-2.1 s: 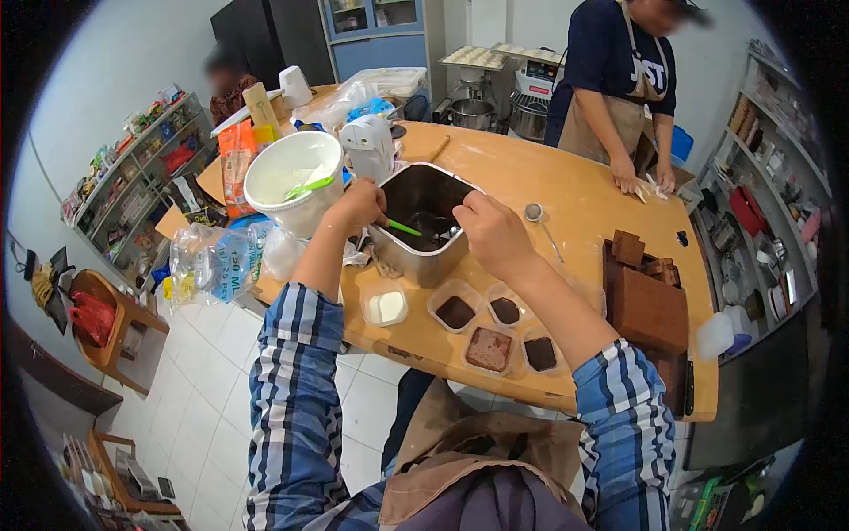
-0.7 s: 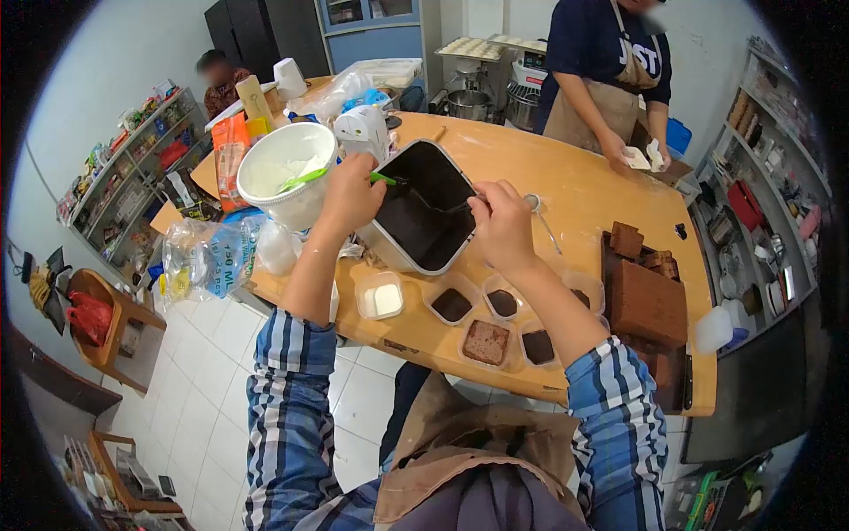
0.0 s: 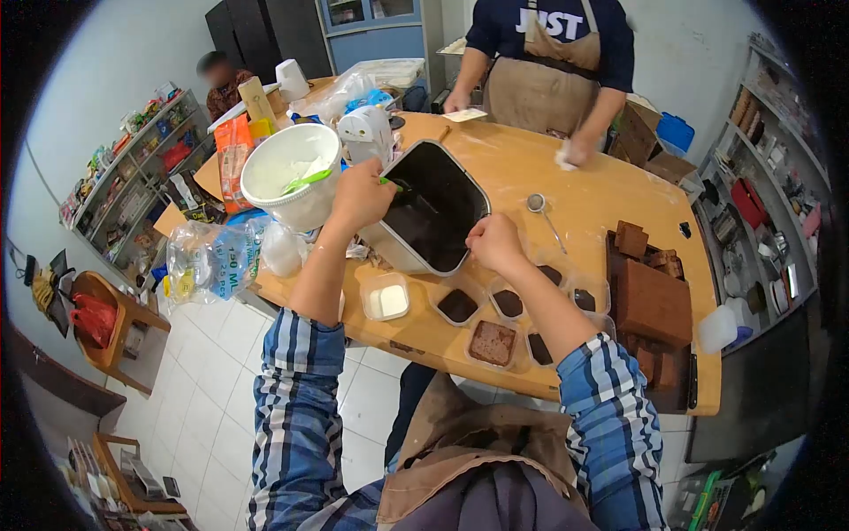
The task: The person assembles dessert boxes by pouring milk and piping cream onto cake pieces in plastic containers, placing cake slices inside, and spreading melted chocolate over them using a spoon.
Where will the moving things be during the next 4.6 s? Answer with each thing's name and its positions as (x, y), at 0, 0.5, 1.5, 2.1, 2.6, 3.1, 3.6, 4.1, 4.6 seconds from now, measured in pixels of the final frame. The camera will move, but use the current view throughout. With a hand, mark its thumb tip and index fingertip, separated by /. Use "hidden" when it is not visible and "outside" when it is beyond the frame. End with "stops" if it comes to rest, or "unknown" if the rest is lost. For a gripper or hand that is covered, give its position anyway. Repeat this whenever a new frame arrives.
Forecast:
steel pan of melted chocolate: (427, 210) (429, 188) (457, 213) (471, 229) (475, 230) (470, 228) (473, 226) (467, 220) (466, 217)
metal spoon: (467, 251) (474, 258) (494, 276) (517, 279) (528, 289) (534, 294) (549, 305) (555, 317) (552, 324)
green-handled spatula: (391, 183) (381, 170) (403, 190) (418, 198) (424, 200) (419, 197) (422, 194) (416, 191) (413, 188)
left hand: (392, 185)/(379, 180) (381, 176)/(367, 169) (398, 193)/(379, 195) (416, 202)/(397, 203) (424, 202)/(404, 197) (417, 203)/(403, 197) (420, 197)/(406, 194) (414, 192)/(395, 191) (410, 190)/(401, 183)
right hand: (471, 242)/(471, 245) (461, 248)/(468, 244) (524, 274)/(512, 298) (590, 279)/(578, 305) (605, 285)/(594, 313) (614, 290)/(603, 318) (625, 303)/(614, 331) (629, 316)/(616, 344) (624, 323)/(611, 349)

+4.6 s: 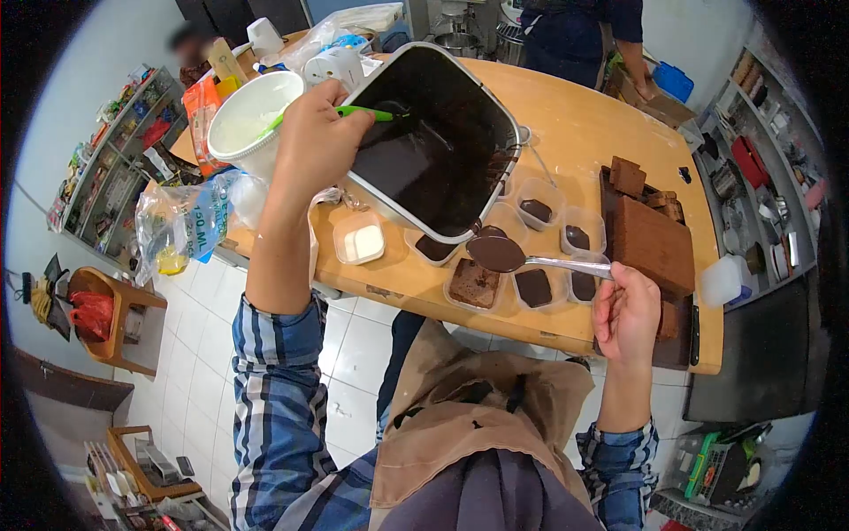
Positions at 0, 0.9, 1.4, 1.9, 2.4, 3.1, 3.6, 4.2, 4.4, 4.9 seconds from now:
steel pan of melted chocolate: (432, 141) (437, 147) (441, 150) (443, 152) (449, 158) (455, 157) (412, 122) (406, 136) (408, 141) (407, 146)
metal spoon: (537, 260) (534, 270) (531, 279) (527, 282) (530, 286) (517, 304) (525, 305) (525, 302) (524, 303) (513, 302)
green-handled spatula: (370, 114) (373, 115) (379, 115) (385, 117) (393, 120) (400, 119) (359, 106) (367, 129) (369, 135) (372, 143)
left hand: (365, 116)/(356, 110) (368, 119)/(356, 114) (379, 118)/(358, 115) (383, 122)/(366, 117) (397, 124)/(375, 117) (406, 125)/(386, 118) (352, 104)/(342, 105) (355, 120)/(351, 121) (360, 128)/(354, 132) (360, 136)/(357, 142)
right hand: (623, 261)/(608, 292) (610, 275)/(598, 301) (596, 287)/(583, 315) (578, 311)/(576, 326) (564, 320)/(569, 327) (538, 350)/(549, 351) (538, 348)/(558, 357) (542, 343)/(558, 351) (542, 344)/(556, 350) (537, 344)/(550, 340)

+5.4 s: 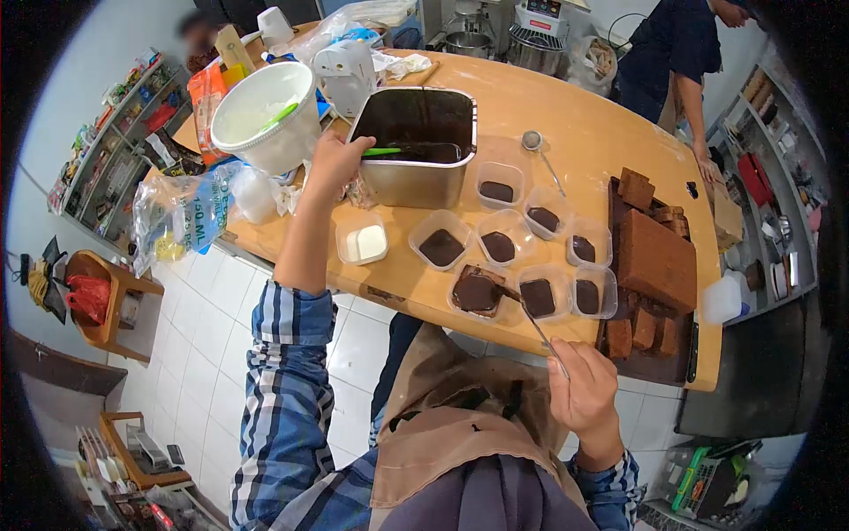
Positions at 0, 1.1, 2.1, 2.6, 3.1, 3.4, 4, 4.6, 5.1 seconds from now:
plastic dessert box with cake: (478, 293) (477, 292) (478, 308) (479, 313) (480, 314) (477, 308) (471, 303) stops
green-handled spatula: (381, 151) (410, 158) stops
left hand: (370, 137)/(356, 146) (454, 307)/(450, 306) (451, 301)/(450, 312) (452, 308)/(454, 315) (452, 306)/(456, 313) (451, 311)/(448, 320) (450, 310)/(444, 315) stops
right hand: (549, 362)/(557, 341) (555, 352)/(551, 333) (543, 364)/(548, 344) (561, 363)/(557, 342) (564, 362)/(559, 342) (569, 366)/(563, 345) (564, 368)/(560, 349) (550, 369)/(555, 348) (555, 367)/(551, 348)

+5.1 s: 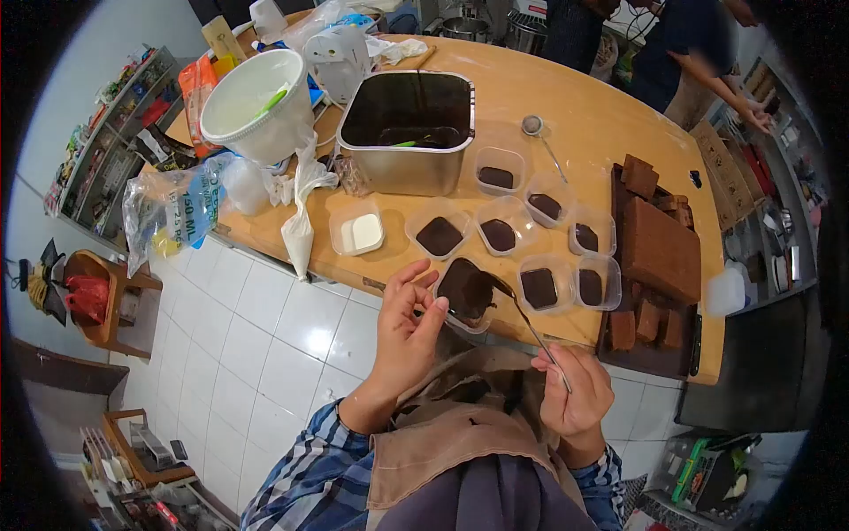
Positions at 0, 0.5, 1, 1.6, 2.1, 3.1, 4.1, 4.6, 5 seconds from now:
metal spoon: (525, 319) (527, 319) (524, 323) (530, 323) (547, 321) (523, 333) (503, 336) stops
plastic dessert box with cake: (466, 293) (465, 291) (463, 291) (472, 286) (479, 291) (486, 294) (486, 290) (489, 291) (491, 294)
right hand: (557, 364)/(554, 345) (547, 371)/(555, 346) (555, 369)/(552, 349) (574, 369)/(574, 349) (608, 364)/(600, 345) (554, 384)/(554, 360) (526, 384)/(528, 358) stops

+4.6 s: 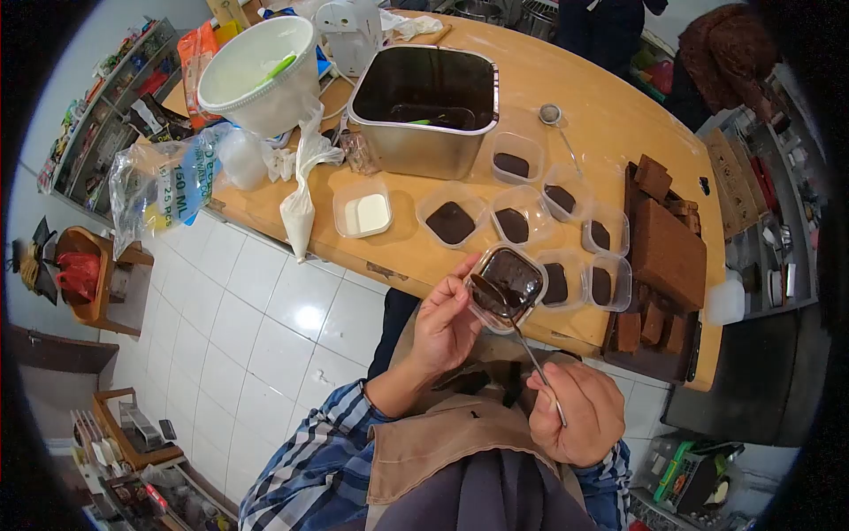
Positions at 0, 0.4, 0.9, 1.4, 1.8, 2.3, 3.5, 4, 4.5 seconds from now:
metal spoon: (523, 340) (524, 339) (565, 325) (581, 315) (574, 293) (574, 286) (572, 305) (571, 292) (567, 298)
plastic dessert box with cake: (507, 287) (509, 290) (511, 297) (507, 297) (490, 293) (491, 284) (501, 280) stops
left hand: (462, 289)/(465, 298) (464, 290)/(466, 301) (469, 300)/(467, 310) (469, 295)/(460, 304) (455, 288)/(451, 297) (460, 282)/(456, 290) (459, 279)/(458, 287) (461, 279)/(456, 288) (351, 91)/(347, 119)
right hand: (548, 388)/(549, 363) (545, 388)/(552, 363) (626, 368)/(627, 344) (661, 350)/(647, 335) (653, 314)/(638, 305) (648, 309)/(632, 298) (627, 338)/(621, 323) (626, 322)/(617, 308) (622, 328)/(614, 314)

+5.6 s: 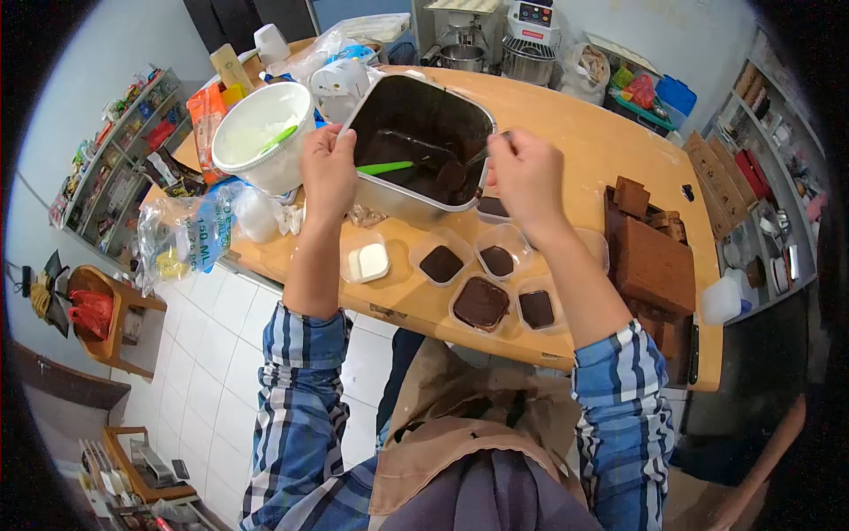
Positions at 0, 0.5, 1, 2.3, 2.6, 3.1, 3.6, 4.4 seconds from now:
steel pan of melted chocolate: (418, 149) (415, 147) (416, 158) (405, 164) stops
metal spoon: (475, 158) (459, 179) (487, 152) (482, 150) (483, 147) (483, 145) (480, 149) (509, 245)
plastic dessert box with cake: (480, 304) (480, 304) (480, 304) (479, 304) (478, 305) (456, 307) (431, 212) (455, 263)
green-handled spatula: (386, 167) (383, 165) (391, 173) (402, 181) stops
left hand: (349, 130)/(347, 132) (350, 131)/(344, 151) (355, 140)/(357, 146) (502, 339)/(444, 303) (496, 328)/(443, 300) (481, 333)/(421, 303) (454, 237)/(392, 211) (468, 297)/(411, 258)
right hand: (491, 137)/(493, 156) (492, 158)/(488, 170) (547, 145)/(545, 151) (545, 145)/(542, 150) (547, 144)/(543, 149) (549, 141)/(547, 147) (561, 143)/(559, 150) (592, 207)/(583, 213)

